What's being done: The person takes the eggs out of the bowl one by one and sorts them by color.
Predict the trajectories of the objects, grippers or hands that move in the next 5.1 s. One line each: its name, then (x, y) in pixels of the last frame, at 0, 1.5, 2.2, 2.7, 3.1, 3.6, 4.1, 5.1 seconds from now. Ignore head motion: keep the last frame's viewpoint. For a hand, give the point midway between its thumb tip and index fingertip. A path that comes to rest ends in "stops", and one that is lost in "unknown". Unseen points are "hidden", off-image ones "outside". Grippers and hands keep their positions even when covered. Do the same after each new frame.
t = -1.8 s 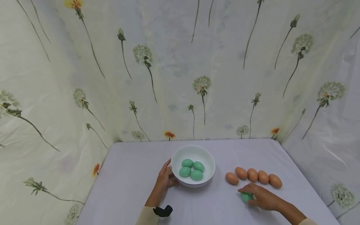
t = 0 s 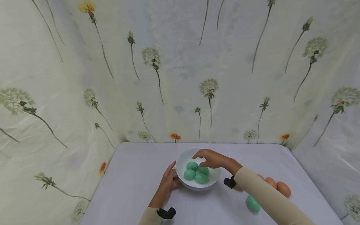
green egg: (192, 166) (191, 167) (191, 165) (206, 159) (239, 170) (261, 194) (264, 202) (267, 201)
right hand: (203, 161) (197, 165) (197, 164) (210, 159) (241, 169) (262, 191) (264, 197) (253, 176)

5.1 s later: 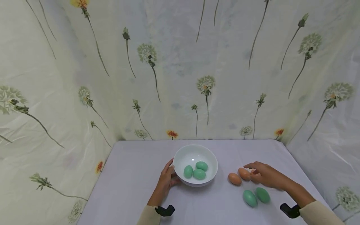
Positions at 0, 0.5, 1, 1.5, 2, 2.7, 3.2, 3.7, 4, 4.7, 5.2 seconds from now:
green egg: (201, 166) (201, 166) (201, 166) (201, 166) (200, 165) (209, 159) (248, 168) (278, 192) (278, 198) (276, 198) (277, 195)
right hand: (250, 171) (221, 159) (206, 159) (204, 163) (205, 166) (212, 160) (248, 167) (276, 188) (276, 192) (274, 192) (268, 180)

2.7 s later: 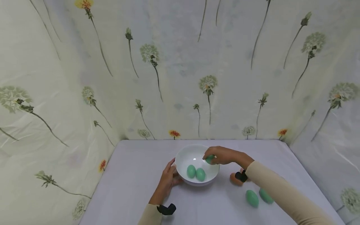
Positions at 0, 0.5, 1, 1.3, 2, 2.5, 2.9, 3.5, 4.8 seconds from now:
green egg: (210, 159) (250, 168) (280, 193) (281, 199) (279, 199) stops
right hand: (213, 159) (250, 167) (278, 189) (279, 193) (277, 193) (270, 180) (238, 166) (205, 163) (194, 169)

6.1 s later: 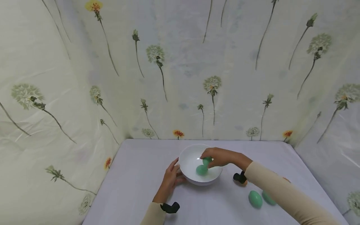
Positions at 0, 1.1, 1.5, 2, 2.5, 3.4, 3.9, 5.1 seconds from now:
green egg: (207, 162) (294, 196) (295, 201) (292, 204) stops
right hand: (211, 161) (293, 191) (294, 198) (291, 200) (292, 195) (226, 162) (210, 163) (204, 169)

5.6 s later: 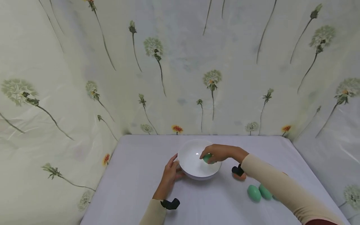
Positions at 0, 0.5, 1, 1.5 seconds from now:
green egg: (208, 157) (256, 165) (301, 197) (305, 203)
right hand: (212, 159) (254, 165) (295, 190) (298, 197)

